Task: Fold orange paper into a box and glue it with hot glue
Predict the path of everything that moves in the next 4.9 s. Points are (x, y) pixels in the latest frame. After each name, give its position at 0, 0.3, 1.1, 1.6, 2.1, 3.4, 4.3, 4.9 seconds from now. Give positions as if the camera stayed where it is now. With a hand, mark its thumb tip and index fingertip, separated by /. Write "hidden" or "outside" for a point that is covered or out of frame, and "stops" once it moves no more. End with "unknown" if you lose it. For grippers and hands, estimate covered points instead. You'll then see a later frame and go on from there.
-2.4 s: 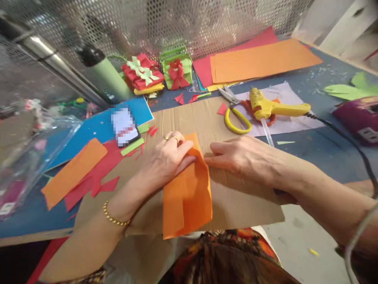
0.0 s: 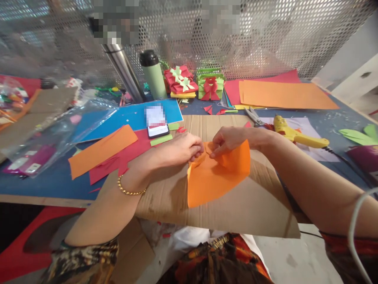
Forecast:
folded orange paper sheet: (214, 174) (219, 176) (214, 177) (213, 169) (216, 164) (216, 169) (217, 165) (214, 171)
left hand: (198, 150)/(198, 158) (198, 154)/(202, 164) (201, 164)/(202, 157) (189, 157)/(201, 162) (190, 154)/(199, 159) (189, 139)/(200, 142) (184, 152)/(186, 158) (206, 158)/(198, 154)

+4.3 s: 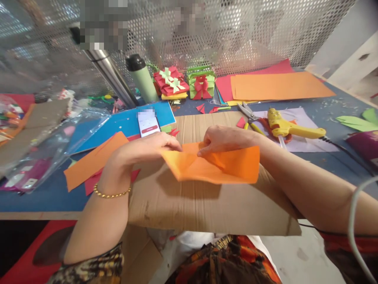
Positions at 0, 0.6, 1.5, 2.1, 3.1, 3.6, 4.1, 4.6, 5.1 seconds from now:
folded orange paper sheet: (211, 166) (209, 172) (211, 161) (208, 160) (201, 160) (203, 161) (200, 162) (221, 183) (207, 190)
left hand: (176, 155)/(180, 161) (198, 160)/(190, 156) (194, 161)/(185, 152) (193, 161)/(184, 150) (195, 160)/(193, 145) (196, 161)/(190, 151) unknown
right hand: (200, 155)/(212, 155) (198, 156)/(210, 154) (200, 153)/(212, 153) (209, 153)/(216, 153) unknown

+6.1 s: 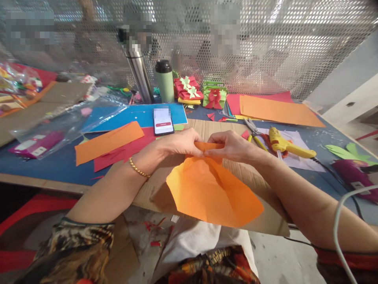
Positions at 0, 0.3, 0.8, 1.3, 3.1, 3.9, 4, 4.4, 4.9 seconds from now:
folded orange paper sheet: (211, 188) (209, 191) (208, 186) (208, 187) (210, 176) (209, 180) (210, 180) (205, 177) (211, 175)
left hand: (201, 158)/(196, 156) (202, 161)/(195, 157) (201, 158)/(197, 156) (202, 160)/(198, 160) (190, 155)/(211, 139) (191, 161)/(212, 141) (193, 160)/(211, 144) (198, 159)/(200, 158) (200, 156)/(200, 156)
right hand: (204, 152)/(213, 152) (202, 155)/(215, 155) (209, 159)/(217, 156) (208, 160)/(217, 161) (205, 158)/(212, 158) (206, 158)/(214, 159) (206, 159)/(213, 160) (208, 154)/(216, 156) (205, 154)/(220, 154)

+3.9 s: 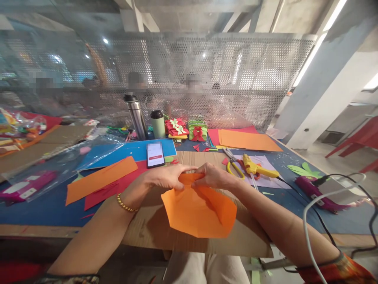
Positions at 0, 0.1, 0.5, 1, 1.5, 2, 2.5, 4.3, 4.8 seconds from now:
folded orange paper sheet: (198, 207) (199, 207) (194, 204) (198, 201) (205, 201) (200, 200) (201, 201) (199, 216) (186, 209)
left hand: (181, 189)/(198, 170) (182, 189)/(198, 173) (186, 187)/(188, 186) (188, 184)/(188, 184) (188, 182)/(186, 183) (187, 181)/(184, 182) (187, 179)/(190, 178) (193, 183)/(188, 179) (187, 193)/(196, 158)
right hand: (193, 186)/(200, 186) (193, 186)/(199, 187) (194, 182)/(202, 183) (192, 182)/(204, 181) (196, 179)/(204, 180) (196, 178)/(198, 176) (197, 176)/(196, 175) (197, 180)/(195, 183) (198, 179)/(196, 180)

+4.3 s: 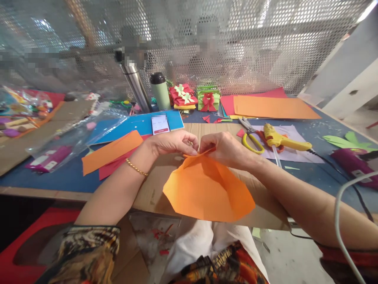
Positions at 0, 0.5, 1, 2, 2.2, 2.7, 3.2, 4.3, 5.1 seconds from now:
folded orange paper sheet: (207, 189) (194, 182) (205, 180) (208, 184) (212, 186) (205, 192) (212, 187) (219, 171) (220, 171)
left hand: (201, 156)/(196, 151) (194, 166)/(204, 129) (192, 157)/(208, 142) (194, 161)/(208, 152) (196, 162)/(210, 153) (194, 170)/(207, 137) (189, 160)/(211, 143) (195, 158)/(200, 151) (194, 157)/(197, 151)
right hand: (206, 153)/(204, 156) (207, 152)/(205, 153) (206, 154)/(204, 153) (203, 158)/(210, 156) (205, 159)/(209, 160) (208, 157)/(214, 157) (206, 159)/(209, 159) (209, 152)/(203, 151) (211, 152)/(207, 153)

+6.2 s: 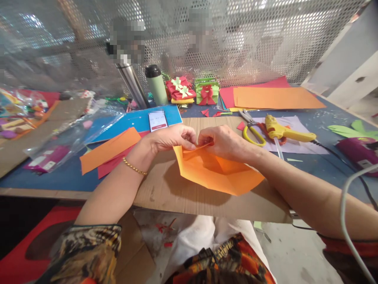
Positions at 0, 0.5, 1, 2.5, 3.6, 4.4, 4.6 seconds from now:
folded orange paper sheet: (215, 169) (213, 167) (207, 167) (214, 166) (207, 160) (211, 159) (203, 155)
left hand: (197, 152)/(195, 144) (192, 150)/(203, 143) (191, 151)/(203, 147) (188, 151)/(200, 151) (192, 152)/(200, 150) (198, 138)/(201, 136) (198, 139)/(199, 136)
right hand: (207, 147)/(201, 148) (217, 151)/(209, 148) (218, 151)/(214, 157) (214, 147)/(209, 152) (217, 148)/(201, 148) (213, 138)/(205, 141) (208, 136)/(204, 140)

